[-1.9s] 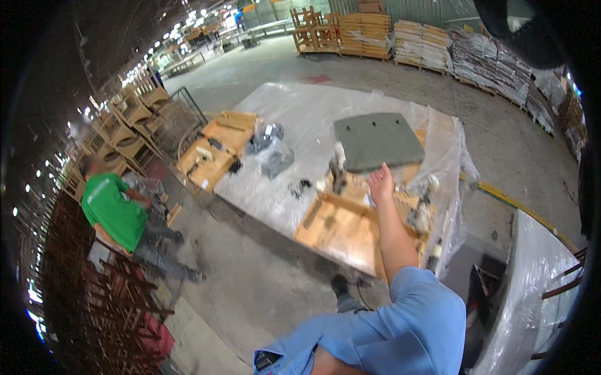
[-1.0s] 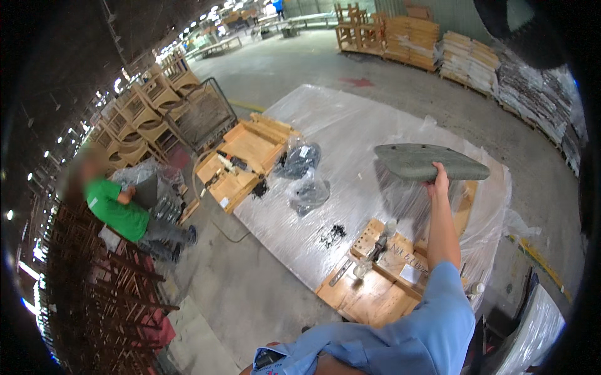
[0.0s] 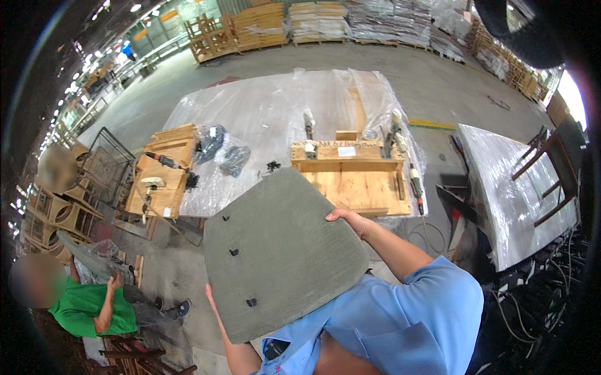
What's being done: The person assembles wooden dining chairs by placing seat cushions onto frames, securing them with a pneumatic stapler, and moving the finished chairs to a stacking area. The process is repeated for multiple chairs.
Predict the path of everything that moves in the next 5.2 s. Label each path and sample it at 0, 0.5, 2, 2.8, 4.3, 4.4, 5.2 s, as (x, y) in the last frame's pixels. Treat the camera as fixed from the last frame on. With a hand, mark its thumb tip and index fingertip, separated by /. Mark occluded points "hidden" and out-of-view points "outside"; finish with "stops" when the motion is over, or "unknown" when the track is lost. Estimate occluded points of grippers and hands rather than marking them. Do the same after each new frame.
gray-green chair cushion: (280, 253) (335, 211) (350, 174) (351, 177) (329, 208) stops
left hand: (206, 283)/(220, 267) (319, 250)/(321, 241) (282, 197)/(280, 201) (289, 200)/(288, 205) (302, 356)/(307, 357) (290, 373)/(296, 373) outside
right hand: (328, 215)/(316, 220) (395, 211)/(373, 215) (392, 205)/(397, 197) (394, 203)/(400, 195) (286, 277)/(291, 275) (279, 289)/(284, 288) (203, 348)/(206, 344)

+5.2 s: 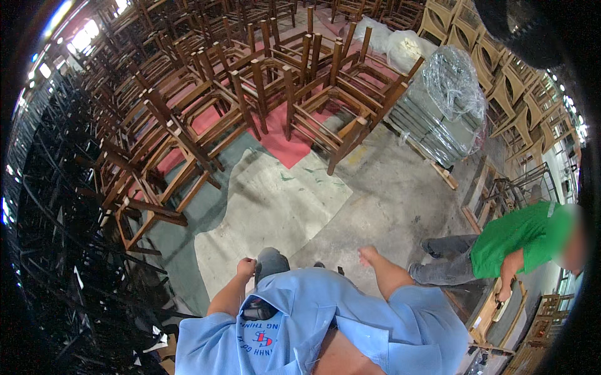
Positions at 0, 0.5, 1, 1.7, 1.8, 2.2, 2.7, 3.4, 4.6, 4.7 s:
brown wooden chair frame: (331, 114) (331, 114) (327, 118) (325, 122) (322, 121) (328, 115) (348, 156) (322, 349) outside outside
left hand: (254, 263)/(254, 264) (230, 187)/(230, 191) (277, 139)/(276, 143) (341, 100)/(347, 96) (340, 102)/(344, 97) (352, 93)/(351, 92) (381, 119)/(376, 116) outside/(360, 368) outside outside
right hand: (355, 251)/(356, 254) (320, 188)/(321, 192) (308, 130)/(309, 135) (310, 142)/(307, 142) (313, 142)/(310, 141) (316, 151)/(311, 147) (314, 195)/(304, 189) (246, 355)/(246, 346) outside outside

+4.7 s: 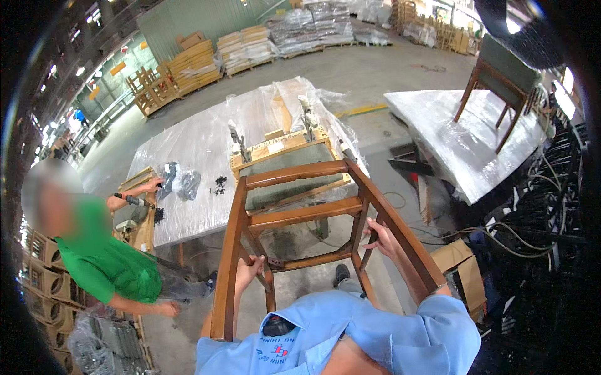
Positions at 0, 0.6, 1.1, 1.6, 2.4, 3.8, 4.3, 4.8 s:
brown wooden chair frame: (306, 236) (306, 209) (300, 207) (298, 211) (300, 212) (297, 204) stops
toggle clamp with white wrapping: (237, 142) (237, 142) (237, 142) (237, 142) (237, 142) (237, 142) (239, 141) (252, 156)
left hand: (264, 256)/(262, 266) (261, 236)/(261, 246) (258, 239)/(259, 248) (260, 245)/(260, 250) (260, 249)/(260, 249) (255, 203)/(260, 213) (255, 199)/(260, 209) (256, 193)/(262, 207)
right hand: (368, 218)/(368, 221) (353, 188)/(354, 198) (348, 191)/(351, 198) (348, 200)/(352, 207) (349, 208)/(355, 214) (259, 179)/(264, 163) (241, 126)/(242, 130) (234, 129)/(241, 129)

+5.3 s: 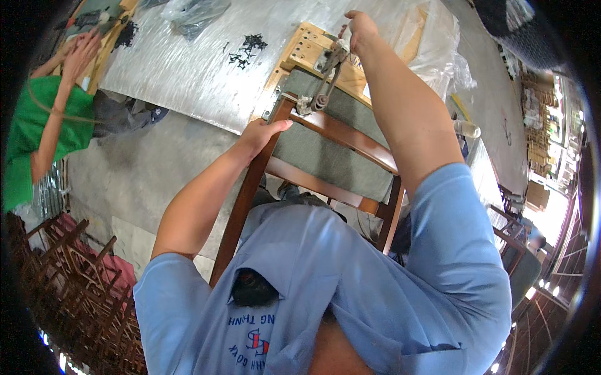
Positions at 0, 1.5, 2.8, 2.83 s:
toggle clamp with white wrapping: (331, 66) (392, 88) stops
toggle clamp with white wrapping: (464, 134) (464, 134) (430, 152) (442, 153)
left hand: (287, 128)/(277, 132) (398, 130)/(396, 114) (438, 113)/(429, 91) (441, 123)/(436, 104)
right hand: (349, 13)/(349, 20) (379, 175)/(385, 180) (378, 180)/(384, 181) (379, 182)/(384, 181)

